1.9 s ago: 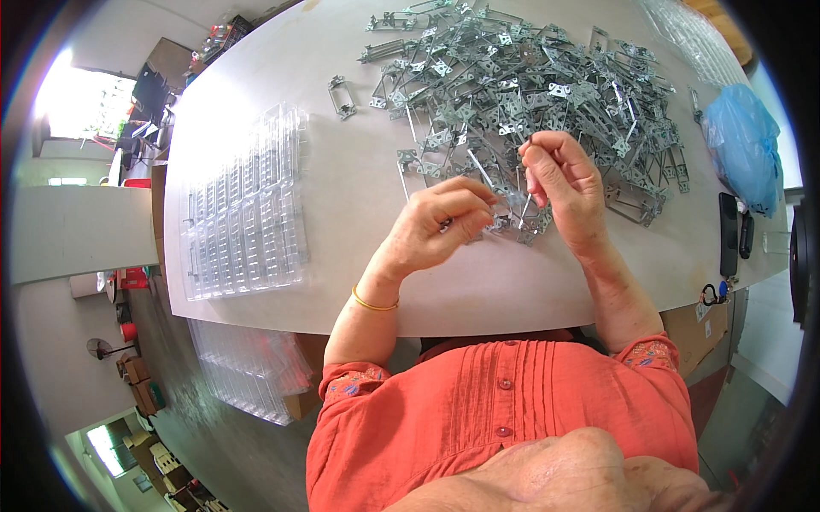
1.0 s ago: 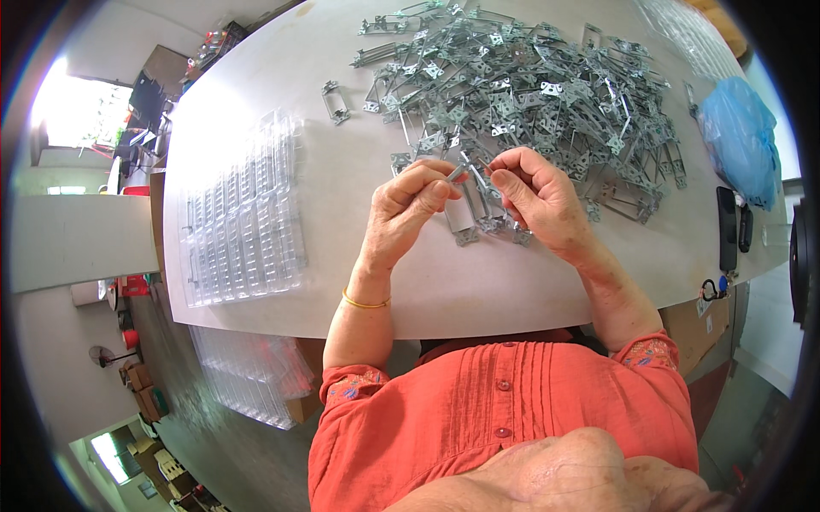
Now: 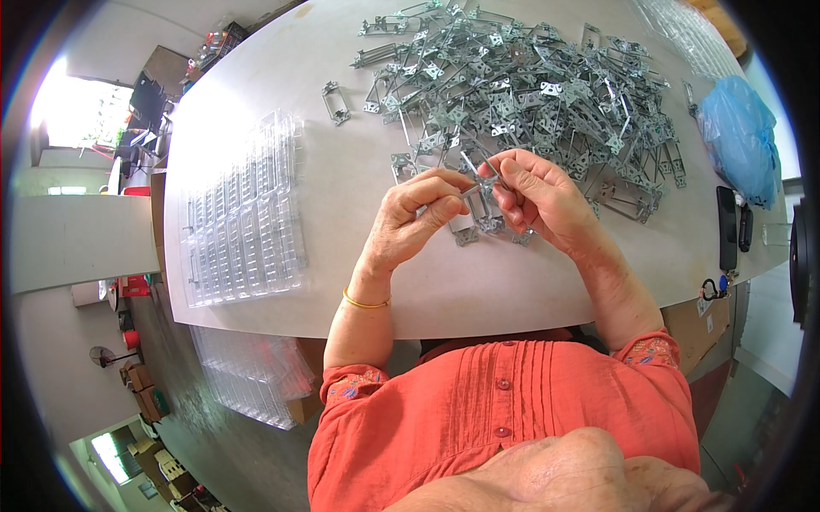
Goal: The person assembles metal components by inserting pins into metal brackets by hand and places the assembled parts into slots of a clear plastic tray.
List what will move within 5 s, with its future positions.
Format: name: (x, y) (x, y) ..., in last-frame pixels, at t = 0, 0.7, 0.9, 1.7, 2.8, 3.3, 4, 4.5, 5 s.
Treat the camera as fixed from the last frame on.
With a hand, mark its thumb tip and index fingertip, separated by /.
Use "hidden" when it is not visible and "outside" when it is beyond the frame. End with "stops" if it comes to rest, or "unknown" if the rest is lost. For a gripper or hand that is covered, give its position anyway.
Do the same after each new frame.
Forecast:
metal bracket: (466, 193) (464, 179) (465, 191) (464, 185) (453, 185) (468, 198) (447, 180) (452, 186) (474, 209)
thin metal pin: (492, 169) (486, 174) (488, 178) (495, 161) (476, 186) stops
left hand: (461, 203)/(462, 212) (451, 185)/(461, 195) (467, 203)/(467, 206) (438, 191)/(459, 159) (456, 193)/(473, 179) (475, 211)/(470, 188) (442, 180)/(468, 184) (457, 192)/(472, 186) (477, 221)/(475, 202)
right hand: (506, 162)/(488, 173) (494, 181)/(493, 185) (496, 180)/(492, 187) (506, 174)/(498, 169) (488, 198)/(487, 196) (483, 203)/(477, 189) (490, 190)/(486, 191) (488, 190)/(484, 183) (488, 181)/(479, 189)

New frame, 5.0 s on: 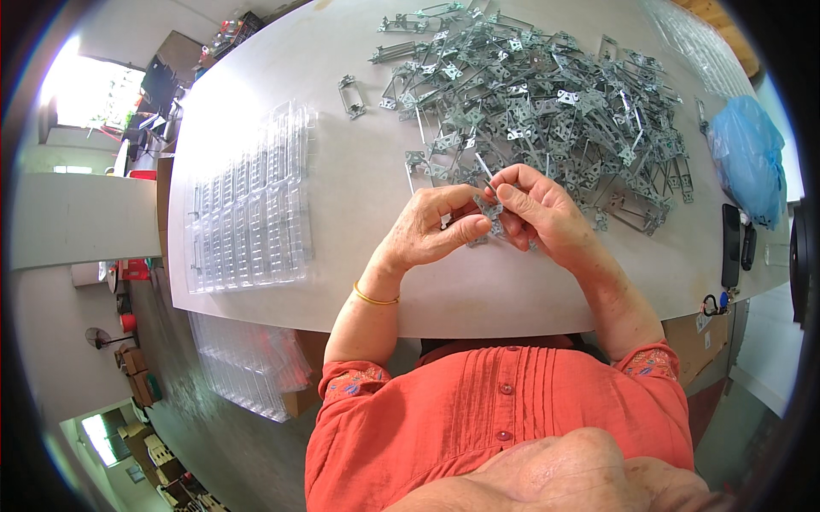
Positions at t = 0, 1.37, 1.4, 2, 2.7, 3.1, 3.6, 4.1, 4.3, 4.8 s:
metal bracket: (486, 211) (479, 195) (478, 187) (471, 169) (360, 216) (211, 246) (200, 245) (194, 252) (198, 252) (203, 254)
thin metal pin: (491, 187) hidden hidden hidden (407, 258) (397, 317) stops
left hand: (488, 223)/(486, 204) (481, 203)/(483, 182) (481, 199)/(483, 176) (488, 186)/(474, 141) (367, 229)/(370, 233) (217, 258)/(220, 259) (202, 259)/(201, 255) (196, 265)/(196, 260) (199, 265)/(200, 259) (206, 267)/(206, 258)
right hand: (502, 184)/(491, 192) (501, 203)/(496, 206) (503, 200)/(498, 204) (519, 185)/(517, 178) (414, 249)/(405, 246) (408, 313)/(399, 309) (401, 305)/(394, 304) stops

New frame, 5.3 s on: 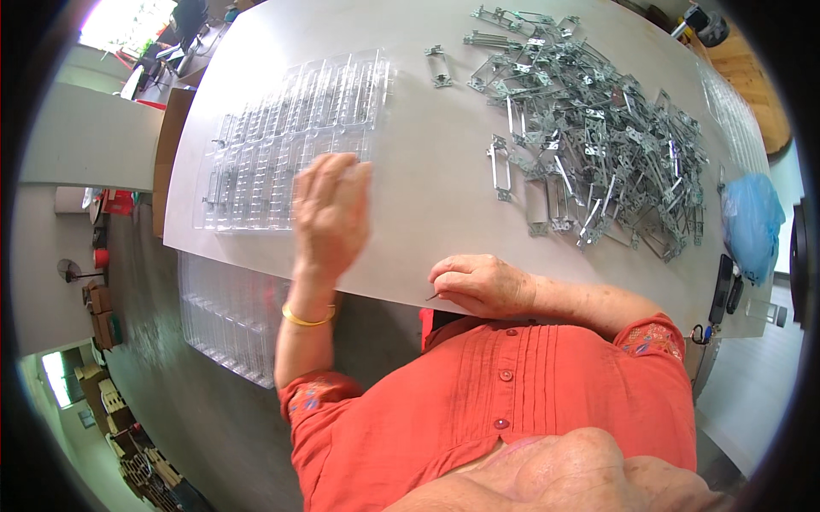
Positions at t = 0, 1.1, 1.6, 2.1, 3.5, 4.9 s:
metal bracket: (500, 168) (493, 148) (550, 151) (527, 149) (546, 165) (531, 152)
thin metal pin: (433, 297) (527, 216) (589, 120) (542, 116) (561, 109) (535, 134)
left hand: (360, 179)/(364, 164) (494, 130)/(490, 141) (540, 151)/(542, 145) (522, 154)/(533, 128) (550, 178)/(554, 159) (531, 158)/(528, 142)
right hand: (445, 296)/(447, 289) (534, 225)/(537, 216) (595, 129)/(603, 122) (559, 126)/(561, 121) (564, 123)/(563, 119) (549, 134)/(538, 143)

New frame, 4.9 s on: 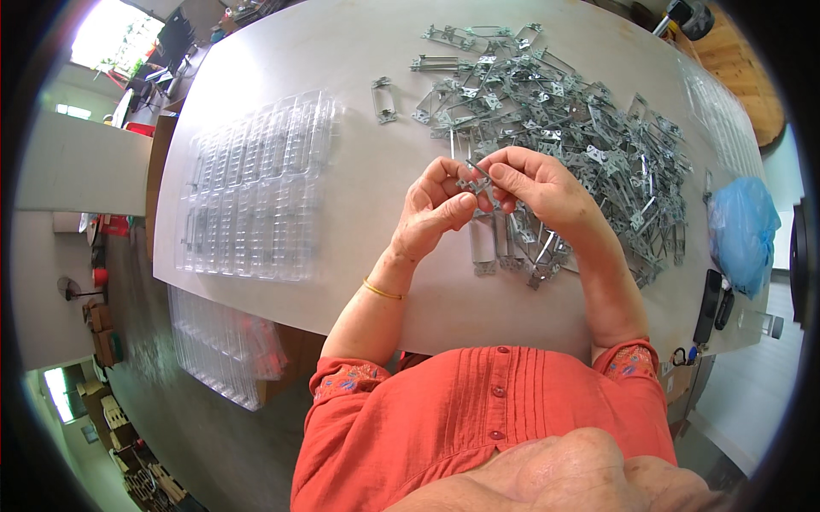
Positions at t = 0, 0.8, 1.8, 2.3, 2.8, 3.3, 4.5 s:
metal bracket: (474, 187) (455, 191) (462, 201) (465, 164) (446, 164) (465, 191) (482, 186)
thin metal pin: (478, 168) (472, 175) (473, 184) (504, 135) (481, 162) (476, 168) (483, 174)
left hand: (470, 196)/(474, 175) (446, 172)/(455, 166) (467, 180)/(472, 178) (452, 179)/(457, 141) (433, 167)/(439, 133) (455, 180)/(475, 171) (489, 199)/(490, 185)
right hand: (493, 167)/(483, 177) (488, 180)/(488, 185) (495, 187)/(498, 187) (512, 140)/(513, 150) (489, 162)/(492, 169) (491, 174)/(495, 168) (498, 182)/(495, 173)

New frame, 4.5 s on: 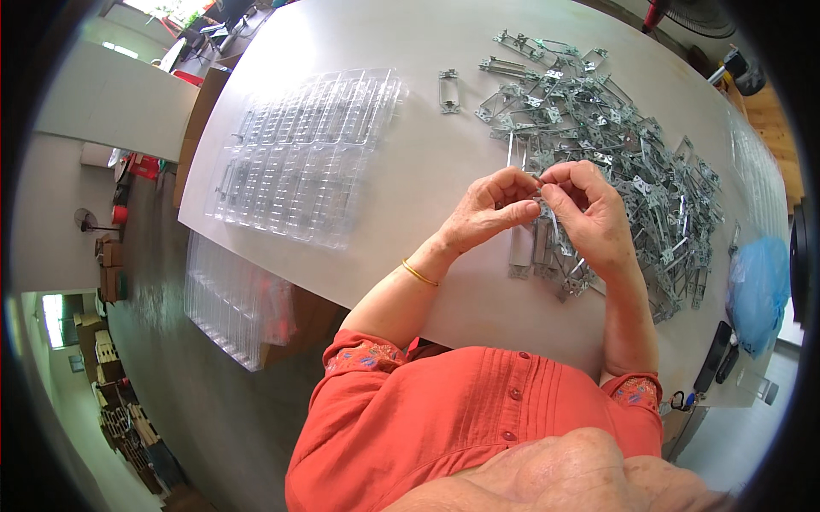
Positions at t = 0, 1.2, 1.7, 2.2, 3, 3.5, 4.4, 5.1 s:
metal bracket: (532, 192) (506, 191) (515, 194) (538, 207) (517, 193) (491, 158) (526, 186) (526, 175)
thin metal pin: (536, 180) (537, 170) (538, 178) (540, 178) (537, 178) (527, 173) (544, 171) (550, 166)
left hand: (537, 206)/(538, 192) (500, 176)/(521, 178) (511, 186)/(527, 187) (526, 211)/(536, 208) (517, 187)/(529, 188) (467, 151)/(498, 133) (505, 176)/(523, 193) (510, 177)/(524, 182)
right hand: (549, 191)/(547, 181) (549, 181)/(549, 178) (550, 177)/(548, 177) (545, 178)/(544, 192) (546, 187)/(546, 189) (536, 179)/(533, 185) (556, 180)/(559, 177) (562, 178)/(565, 163)

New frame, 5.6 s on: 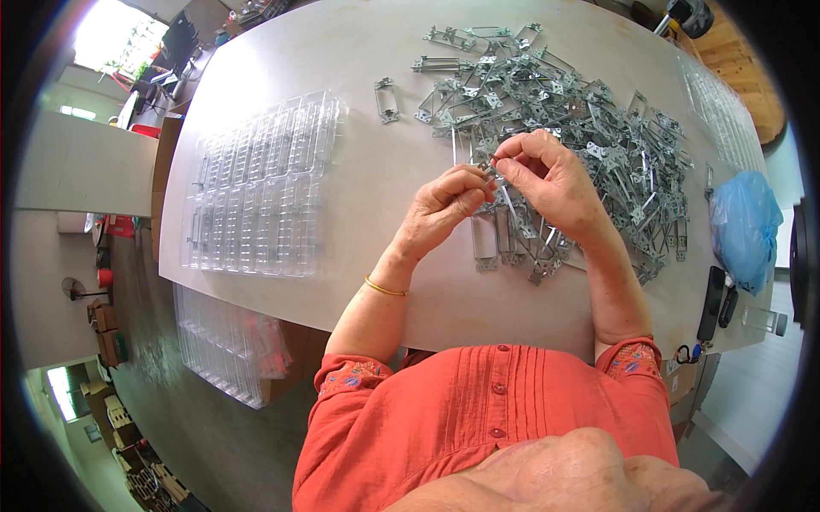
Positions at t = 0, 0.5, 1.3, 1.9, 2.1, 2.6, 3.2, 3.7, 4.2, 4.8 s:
metal bracket: (484, 177) (460, 176) (481, 181) (472, 182) (465, 168) (478, 174) (473, 176) (457, 153) (451, 159) (372, 148)
thin metal pin: (492, 160) (499, 141) (494, 151) (507, 142) (489, 155) (493, 156) (483, 159) (499, 136) (487, 154) (430, 229)
left hand: (480, 193)/(489, 196) (444, 168)/(459, 179) (468, 188)/(484, 182) (467, 188)/(481, 193) (448, 168)/(463, 179) (465, 179)/(481, 176) (442, 167)/(472, 177) (455, 176)/(452, 133) (447, 158)/(454, 132) (341, 139)/(387, 134)
right hand: (504, 164)/(501, 159) (509, 148)/(509, 145) (507, 145)/(493, 156) (510, 143)/(508, 154) (504, 160)/(503, 166) (499, 164)/(500, 171) (497, 164)/(498, 163) (508, 139)/(500, 150) (494, 154)/(488, 162) (440, 233)/(441, 237)

